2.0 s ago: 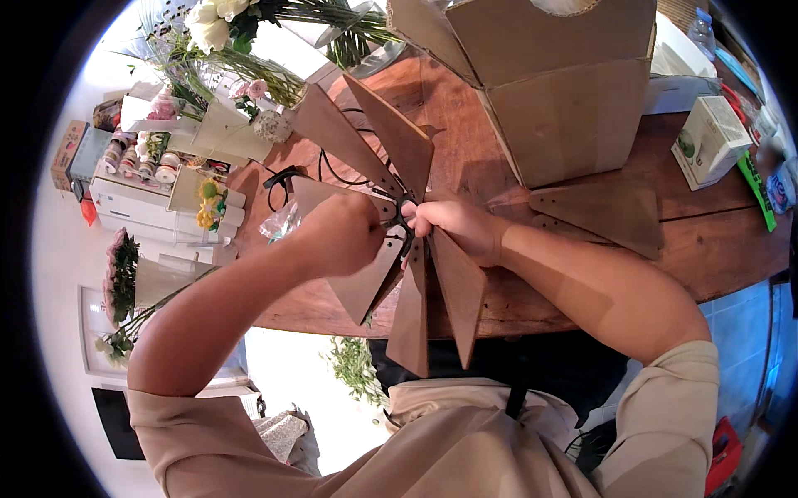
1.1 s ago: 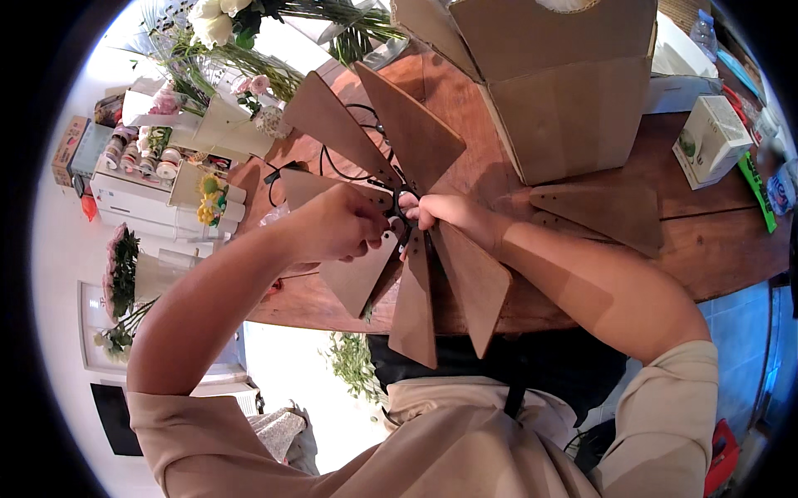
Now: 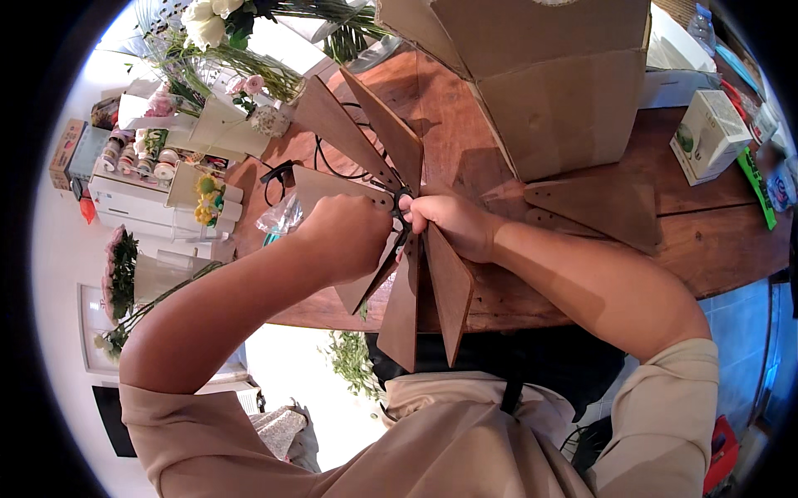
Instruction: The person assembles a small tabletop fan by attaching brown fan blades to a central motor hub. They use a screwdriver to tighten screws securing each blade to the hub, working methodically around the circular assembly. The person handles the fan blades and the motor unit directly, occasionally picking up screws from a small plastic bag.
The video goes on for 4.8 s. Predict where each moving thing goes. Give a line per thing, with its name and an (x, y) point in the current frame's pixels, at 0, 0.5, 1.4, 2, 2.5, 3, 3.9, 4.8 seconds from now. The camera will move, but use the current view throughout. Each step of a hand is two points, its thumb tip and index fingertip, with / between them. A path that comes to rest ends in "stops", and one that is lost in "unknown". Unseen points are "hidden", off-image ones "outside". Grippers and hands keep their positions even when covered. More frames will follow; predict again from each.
brown blade assembly with black ring hub: (404, 207) (398, 210) (400, 206) (400, 206) (400, 209) (402, 208) (403, 210) (329, 198)
black-handled screwdriver: hidden hidden (371, 240) (374, 239) hidden hidden hidden (280, 315)
left hand: (366, 241)/(357, 245) (376, 237)/(364, 246) (359, 245)/(346, 250) (364, 243)/(353, 252) (362, 250)/(350, 256) (365, 251)/(355, 254) (376, 254)/(367, 253) (262, 290)/(286, 281)
right hand: (409, 214)/(410, 225) (401, 211)/(409, 233) (402, 205)/(410, 228) (402, 209)/(408, 233) (403, 211)/(410, 235) (402, 212)/(409, 233) (405, 201)/(416, 230) (320, 232)/(293, 135)

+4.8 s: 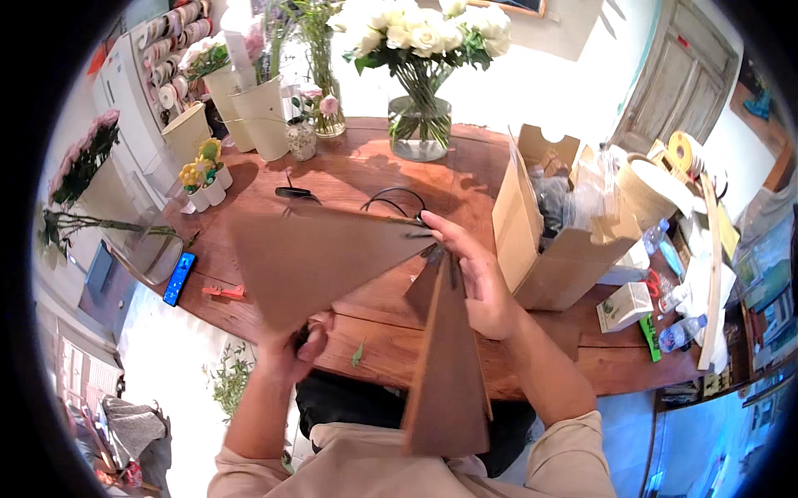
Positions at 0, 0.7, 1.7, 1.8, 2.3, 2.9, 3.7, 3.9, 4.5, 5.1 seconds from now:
brown blade assembly with black ring hub: (411, 268) (400, 299) (336, 333) (332, 336) (322, 335) (385, 271) (402, 260) (405, 259) (405, 255) (397, 226)
black-handled screwdriver: (301, 336) (291, 347) hidden hidden hidden hidden (344, 400) (325, 352) (357, 218) (352, 226)
black power cord with socket: (380, 199) (380, 199) (380, 199) (380, 199) (372, 199) (370, 198) (334, 204) stops
small packet with yellow parts: hidden hidden (429, 279) (428, 279) (424, 258) (419, 229) stops
left hand: (294, 306)/(317, 308) (313, 355)/(313, 338) (285, 422)/(289, 402) (283, 424)/(286, 405) (277, 430)/(280, 409) (359, 380)/(359, 361) (361, 392)/(350, 383) (328, 359)/(329, 350) (358, 218)/(362, 220) (353, 230)/(365, 218)
right hand: (427, 294)/(427, 214) (423, 332)/(396, 266) (418, 285)/(430, 247) (416, 282)/(428, 242) (424, 216)/(431, 194) (431, 196)/(449, 183) (433, 291)/(421, 244) (442, 291)/(432, 255) (426, 307)/(416, 277) (413, 252)/(397, 220)

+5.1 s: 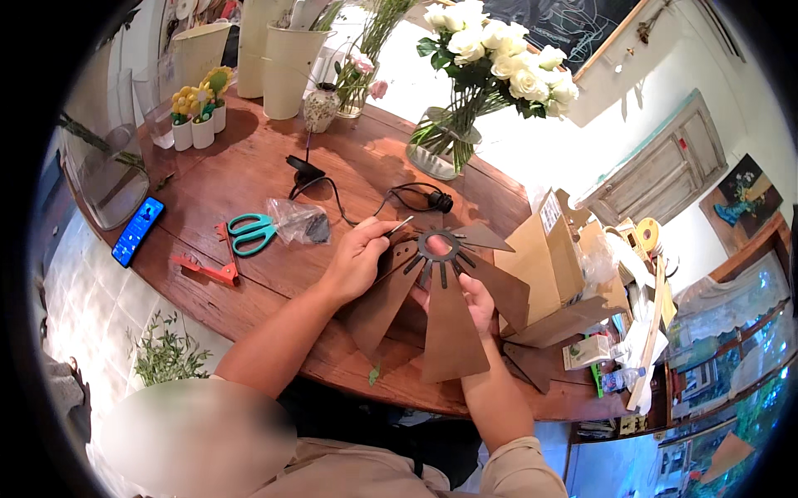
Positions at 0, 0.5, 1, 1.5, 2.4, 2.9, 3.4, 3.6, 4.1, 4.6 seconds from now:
brown blade assembly with black ring hub: (438, 248) (454, 267) (458, 271) (460, 273) (450, 294) (451, 301) (440, 309) (449, 297) (447, 299) (451, 307)
black-handled screwdriver: (388, 233) (373, 257) (378, 259) (379, 263) (381, 296) (382, 314) (386, 327) (394, 315) (399, 318) (402, 321)
left hand: (391, 238)/(403, 229) (389, 265)/(384, 261) (394, 268)/(389, 265) (395, 266)/(386, 269) (375, 289)/(368, 315) (384, 324)/(369, 319) (365, 343)/(363, 328) (380, 330)/(374, 324) (387, 322)/(382, 323) (393, 328)/(381, 344)
right hand: (459, 281)/(438, 242) (463, 317)/(454, 273) (465, 323)/(458, 280) (465, 326)/(458, 284) (461, 353)/(448, 307) (466, 362)/(452, 315) (460, 367)/(444, 325) (464, 361)/(447, 314) (460, 360)/(445, 313) (459, 367)/(451, 323)

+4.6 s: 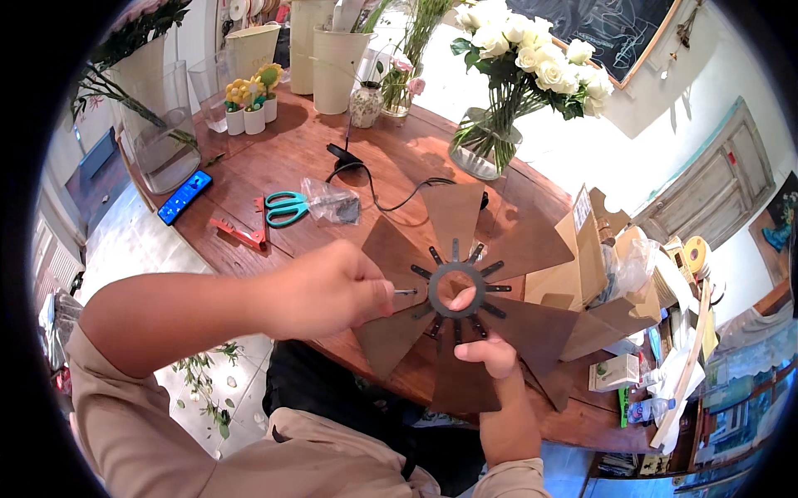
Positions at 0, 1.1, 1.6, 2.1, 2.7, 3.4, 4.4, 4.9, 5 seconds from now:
brown blade assembly with black ring hub: (456, 290) (420, 273) (440, 263) stops
black-handled screwdriver: (397, 291) (314, 261) (334, 283) (337, 293) (318, 263) (306, 292) (354, 318) (287, 251) (281, 206)
single brown fan blade: (556, 383) (556, 383) (556, 383) (556, 383) (547, 371) (560, 376) (393, 319) (378, 316) (378, 316)
left hand: (385, 296)/(373, 312) (322, 270)/(330, 260) (337, 285)/(344, 282) (343, 294)/(346, 287) (323, 274)/(323, 271) (320, 291)/(322, 296) (358, 323)/(354, 307) (305, 244)/(299, 255) (298, 203)/(290, 218)
right hand: (457, 356)/(454, 307) (409, 321)/(416, 276) (436, 299)/(433, 268) (449, 284)/(420, 301) (545, 386)/(569, 362) (535, 391)/(572, 370) (438, 289)/(452, 277) (434, 285)/(446, 271) (433, 285)/(447, 270)

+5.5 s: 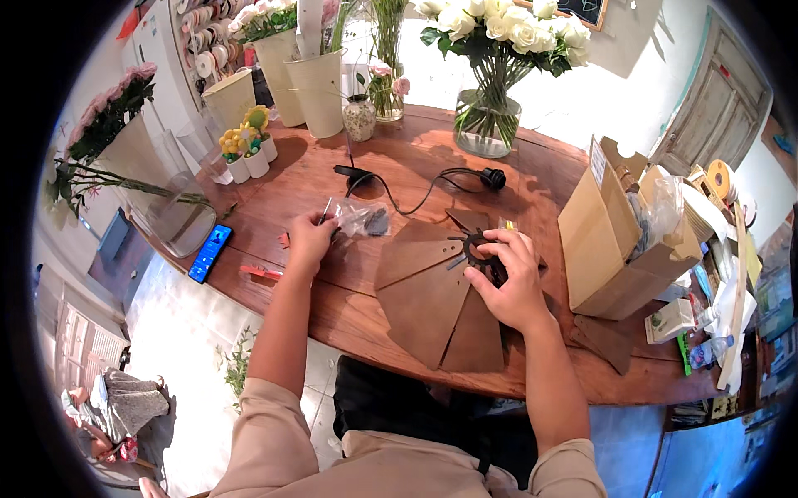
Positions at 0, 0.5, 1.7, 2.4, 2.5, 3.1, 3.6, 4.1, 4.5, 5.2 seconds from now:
black-handled screwdriver: (323, 217) (338, 205) (340, 207) (349, 218) (344, 218) (344, 219) (342, 219) (341, 220) (342, 219) (327, 208)
clear plastic bag of screws: (359, 219) (365, 223) (376, 236) (374, 238) (368, 238) (365, 236) (362, 227) (360, 226) (361, 225) (345, 209)
left hand: (334, 219)/(328, 218) (356, 206)/(348, 215) (358, 212)/(350, 215) (356, 218)/(353, 227) (353, 215)/(351, 227) (356, 215)/(357, 227) (353, 225)/(349, 229) (346, 230)/(340, 231) (343, 228)/(341, 226) (330, 217)/(326, 217)
right hand: (472, 274)/(485, 254) (412, 208)/(420, 205) (375, 224)/(367, 219) (388, 238)/(385, 231) (382, 241)/(376, 232) (375, 236)/(377, 229) (378, 236)/(378, 232) (374, 236)/(373, 232) (372, 229)/(375, 226) (365, 207)/(369, 205)

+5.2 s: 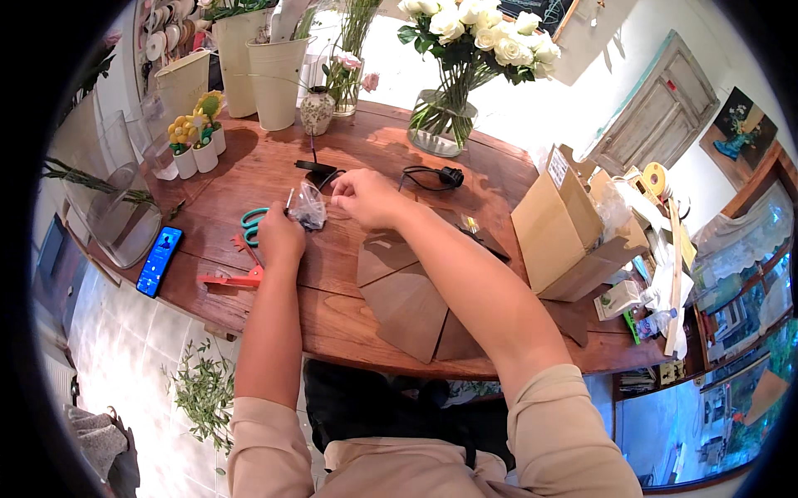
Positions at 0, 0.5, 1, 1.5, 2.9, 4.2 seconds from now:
black-handled screwdriver: (287, 205) (280, 214) (285, 215) (289, 212) (407, 342) (412, 297)
small black screw: hidden hidden hidden hidden (453, 326) (432, 279)
left hand: (291, 215)/(286, 215) (290, 211)/(285, 215) (295, 210)/(290, 219) (300, 208)/(298, 213) (421, 344)/(419, 335) (401, 304)/(404, 292)
right hand: (335, 204)/(338, 202) (345, 251)/(344, 246) (341, 249)/(336, 244) (348, 227)/(346, 223) (461, 326)/(455, 323) (436, 311)/(458, 247)

